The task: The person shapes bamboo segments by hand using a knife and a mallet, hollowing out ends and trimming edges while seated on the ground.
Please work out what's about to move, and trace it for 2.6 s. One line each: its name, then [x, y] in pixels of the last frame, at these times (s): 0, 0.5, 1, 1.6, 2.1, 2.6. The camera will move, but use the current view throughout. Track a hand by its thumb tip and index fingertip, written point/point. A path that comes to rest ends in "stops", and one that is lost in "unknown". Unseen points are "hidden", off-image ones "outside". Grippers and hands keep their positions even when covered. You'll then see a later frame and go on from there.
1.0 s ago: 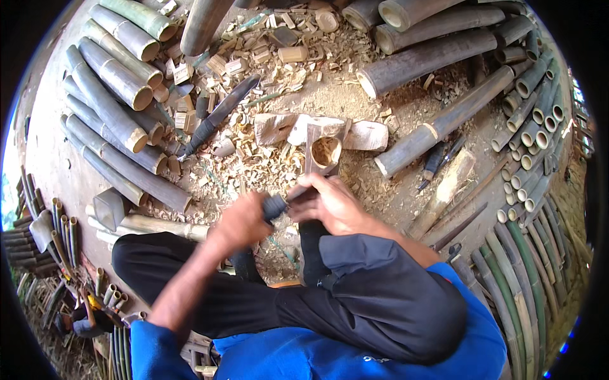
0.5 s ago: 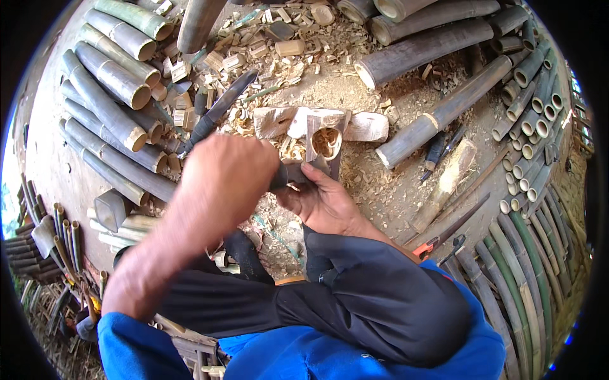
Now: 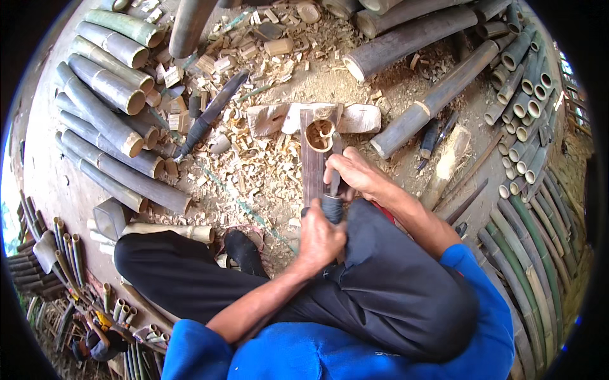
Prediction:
carving knife with black wrapped handle: [333, 193] [272, 160] [277, 165] [303, 169] hidden hidden
left hand: [340, 224]/[321, 211] [241, 180]/[237, 172] [260, 197]/[247, 181] [287, 200]/[275, 193] [379, 160]/[413, 138] [377, 151]/[398, 119]
right hand: [328, 165]/[330, 183] [295, 142]/[281, 146] [285, 145]/[279, 148] [307, 158]/[294, 160] [372, 144]/[372, 128] [366, 123]/[367, 116]

